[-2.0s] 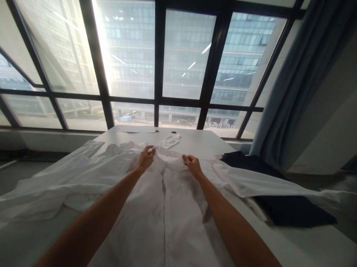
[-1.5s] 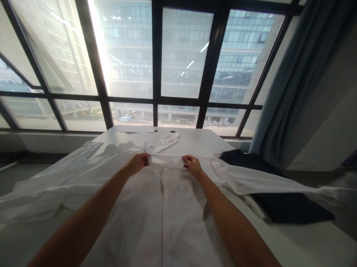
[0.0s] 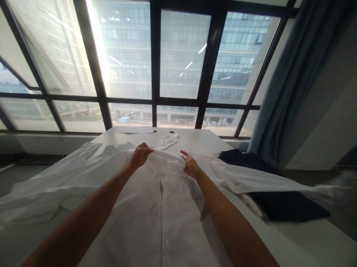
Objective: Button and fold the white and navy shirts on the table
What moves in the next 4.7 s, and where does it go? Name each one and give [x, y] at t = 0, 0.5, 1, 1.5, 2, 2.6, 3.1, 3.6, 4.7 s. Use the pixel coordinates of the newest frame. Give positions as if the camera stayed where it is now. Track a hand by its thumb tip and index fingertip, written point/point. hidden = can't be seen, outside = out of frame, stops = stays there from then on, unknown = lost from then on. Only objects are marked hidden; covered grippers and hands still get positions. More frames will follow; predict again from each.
white button-up shirt: [163, 204] [163, 204] [163, 204] [162, 205] [162, 196] [163, 202] [163, 201] [162, 204] [164, 225]
left hand: [153, 149]/[151, 155] [151, 144]/[150, 151] [172, 159]/[172, 155] [178, 165]/[177, 166] [160, 149]/[160, 149] [155, 164]/[155, 158] [153, 154]/[150, 157] [155, 151]/[152, 152] unknown
right hand: [181, 158]/[181, 152] [177, 157]/[179, 157] [180, 151]/[181, 159] [182, 154]/[182, 160] [180, 144]/[179, 149] [161, 165]/[164, 158] [163, 167]/[166, 159] [164, 166]/[167, 161] [187, 186]/[189, 180]

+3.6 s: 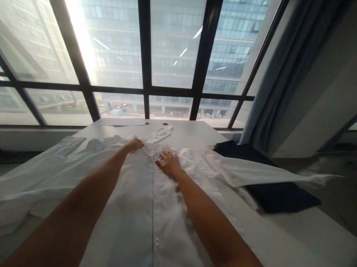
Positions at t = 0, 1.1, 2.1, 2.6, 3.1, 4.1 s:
white button-up shirt: [155, 200] [156, 223] outside outside outside outside
right hand: [156, 161]/[160, 154] [181, 181]/[183, 175] [161, 235]/[162, 226] [163, 235]/[158, 246] outside outside/[178, 261]

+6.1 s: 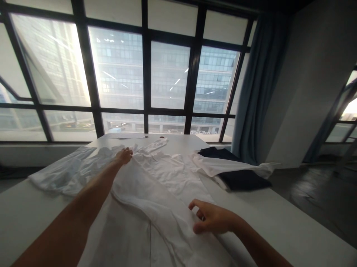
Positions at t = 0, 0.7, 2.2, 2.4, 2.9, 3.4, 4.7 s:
white button-up shirt: [153, 206] [156, 213] [160, 205] [155, 223] [151, 228] [150, 235] [155, 210]
left hand: [135, 156]/[135, 153] [139, 172]/[136, 164] [143, 179]/[143, 174] [126, 169]/[137, 175] [117, 184]/[126, 190] unknown
right hand: [196, 233]/[190, 212] [175, 221]/[170, 193] [227, 146]/[238, 142] [169, 169]/[174, 147] [143, 242]/[134, 223] [124, 257]/[124, 242] [175, 174]/[178, 169]

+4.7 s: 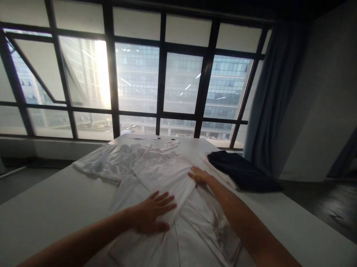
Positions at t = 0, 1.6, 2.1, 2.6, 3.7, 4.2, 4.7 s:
white button-up shirt: [171, 199] [171, 188] [172, 191] [173, 193] [187, 194] [178, 195] [177, 196]
left hand: [168, 230]/[178, 206] [157, 162]/[154, 157] [137, 186]/[132, 176] [128, 199]/[119, 201] [176, 200]/[177, 191] [172, 209]/[175, 195] [174, 208]/[176, 195]
right hand: [188, 172]/[190, 168] [186, 167]/[188, 164] [209, 185]/[214, 179] [218, 192]/[223, 192] [219, 189]/[214, 185] [188, 199]/[183, 185] [177, 201]/[175, 191]

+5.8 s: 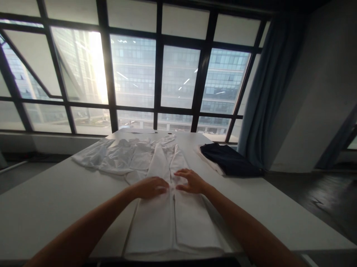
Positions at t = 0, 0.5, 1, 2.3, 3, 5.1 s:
white button-up shirt: [172, 189] [171, 192] [170, 183] [167, 178] [167, 169] hidden
left hand: [166, 191]/[169, 183] [167, 177]/[170, 172] [165, 156]/[166, 153] [157, 145]/[155, 143] [155, 126]/[152, 123] unknown
right hand: [175, 189]/[173, 175] [173, 182]/[171, 171] [175, 157]/[175, 151] [176, 147]/[178, 144] [176, 132]/[178, 130] unknown

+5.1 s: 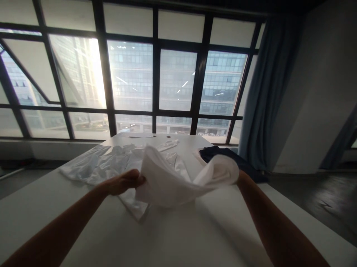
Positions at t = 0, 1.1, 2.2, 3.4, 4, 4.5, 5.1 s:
white button-up shirt: hidden [171, 176] [175, 181] [177, 190] [180, 185] [186, 181] [207, 147]

